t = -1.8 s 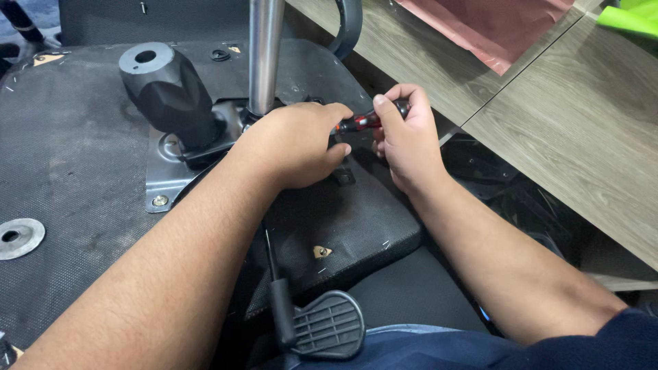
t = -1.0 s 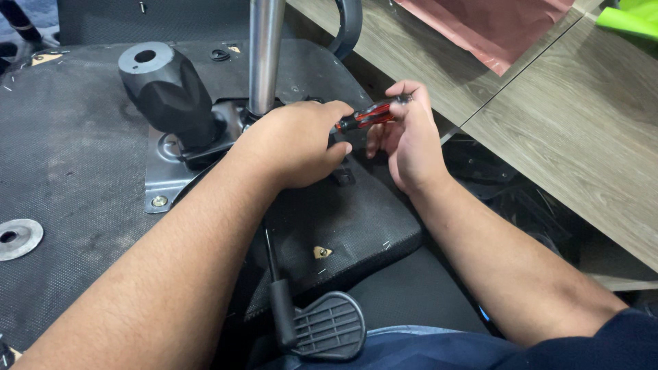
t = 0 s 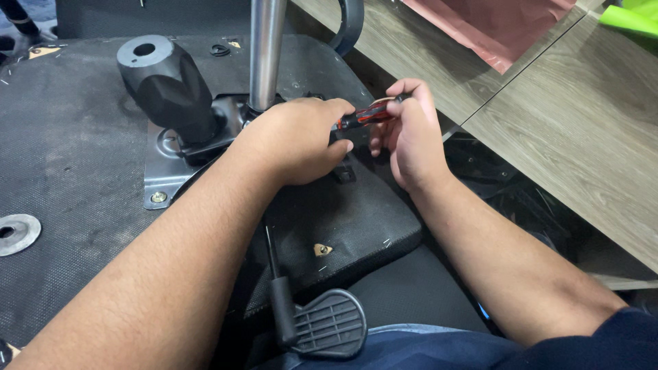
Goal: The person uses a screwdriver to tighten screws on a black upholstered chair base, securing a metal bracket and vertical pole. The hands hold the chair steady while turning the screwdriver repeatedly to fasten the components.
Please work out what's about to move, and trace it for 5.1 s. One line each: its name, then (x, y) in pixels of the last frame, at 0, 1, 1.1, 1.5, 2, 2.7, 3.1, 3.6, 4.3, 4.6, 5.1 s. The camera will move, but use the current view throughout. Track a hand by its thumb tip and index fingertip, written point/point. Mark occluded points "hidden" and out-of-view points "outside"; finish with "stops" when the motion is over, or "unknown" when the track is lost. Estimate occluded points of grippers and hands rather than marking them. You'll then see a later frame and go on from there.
red and black screwdriver: (351, 120) (356, 119) (351, 121) (350, 124) (349, 127) (352, 126) (357, 132) (359, 137) (367, 139) (364, 139) (351, 135)
chair bracket with metal pole, knob and lever: (257, 115) (257, 115) (257, 115) (256, 117) (256, 123) (260, 127) (262, 131) (264, 137) (265, 139) (268, 136) (249, 124)
left hand: (349, 146)/(348, 123) (349, 110)/(357, 84) (333, 85)/(344, 65) (305, 69)/outside (280, 82)/(250, 47) (287, 86)/(257, 46) (288, 92)/(259, 49) (293, 90)/(261, 48) (298, 95)/(263, 37) (297, 91)/(266, 34) (270, 72)/(232, 34)
right hand: (397, 103)/(394, 92) (391, 105)/(392, 93) (392, 111)/(396, 91) (383, 97)/(386, 99) (382, 102)/(385, 104) (387, 97)/(390, 107) (389, 107)/(393, 112) (393, 113)/(399, 118) (404, 113)/(410, 116) (399, 114)/(405, 118) (390, 114)/(395, 120)

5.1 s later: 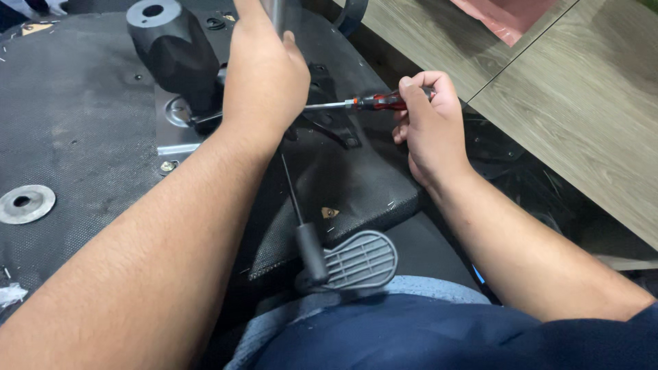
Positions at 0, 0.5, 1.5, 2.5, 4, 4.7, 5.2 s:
red and black screwdriver: (366, 103) (345, 98) (407, 79) (386, 98) (392, 103) stops
chair bracket with metal pole, knob and lever: (263, 90) (252, 78) stops
left hand: (288, 34)/outside (273, 26)/outside (305, 81)/(333, 49) (349, 106)/(345, 109) stops
right hand: (407, 80)/(410, 87) (383, 93)/(385, 90) (460, 73)/(460, 68) (435, 70)/(438, 72) (446, 80)/(440, 82) (433, 78)/(440, 84) (450, 78)/(435, 83)

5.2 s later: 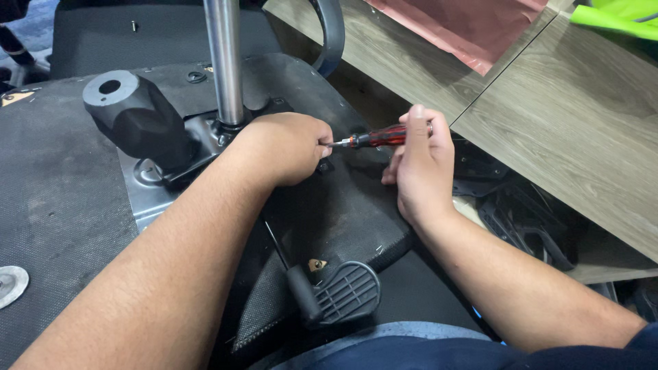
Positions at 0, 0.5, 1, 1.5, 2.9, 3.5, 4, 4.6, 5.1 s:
right hand: (416, 113)/(404, 118) (417, 112)/(403, 117) (426, 112)/(407, 117) (421, 114)/(406, 120) (404, 142)/(415, 114) (407, 135)/(411, 117) (419, 126)/(410, 114) (417, 117)/(404, 119) (407, 116)/(404, 112)

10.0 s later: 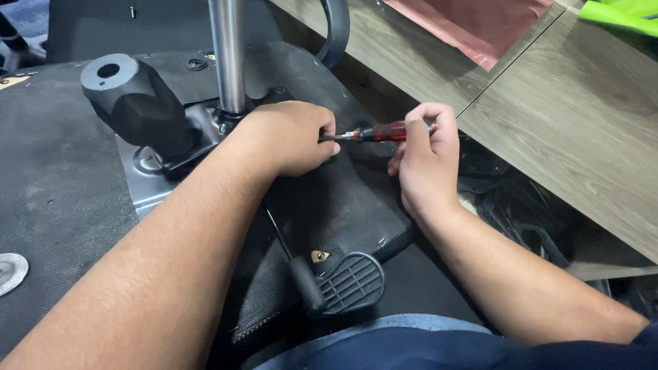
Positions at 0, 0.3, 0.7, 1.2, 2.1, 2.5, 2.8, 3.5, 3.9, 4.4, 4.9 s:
left hand: (335, 151)/(325, 141) (334, 152)/(324, 142) (334, 150)/(323, 141) (323, 141)/(322, 141) (331, 148)/(325, 142) (331, 149)/(328, 143) (332, 149)/(328, 143) (329, 149)/(324, 140) stops
right hand: (413, 114)/(412, 116) (420, 113)/(415, 113) (406, 133)/(423, 108) (428, 107)/(404, 117) (410, 132)/(418, 105) (427, 109)/(409, 116) (409, 134)/(415, 106) (412, 124)/(412, 107) (410, 114)/(408, 110) (403, 120)/(409, 103) (404, 110)/(404, 109)

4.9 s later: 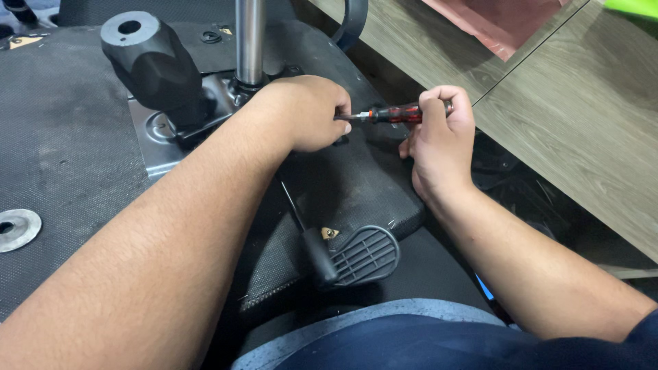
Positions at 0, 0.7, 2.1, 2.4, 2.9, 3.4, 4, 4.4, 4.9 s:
red and black screwdriver: (380, 115) (381, 116) (380, 114) (380, 115) (382, 116) (379, 113) (379, 99) (370, 85) (363, 77)
left hand: (342, 130)/(337, 123) (344, 129)/(339, 122) (344, 128)/(338, 120) (345, 128)/(338, 122) (344, 130)/(338, 123) (344, 129)/(338, 119) (343, 118)/(336, 114) (340, 108)/(332, 110) (344, 101)/(331, 109)
right hand: (426, 95)/(425, 95) (424, 109)/(434, 90) (428, 90)/(426, 98) (428, 101)/(431, 94) (420, 102)/(425, 97) (424, 112)/(434, 87) (426, 83)/(430, 65) (406, 41)/(402, 51) (396, 31)/(395, 16)

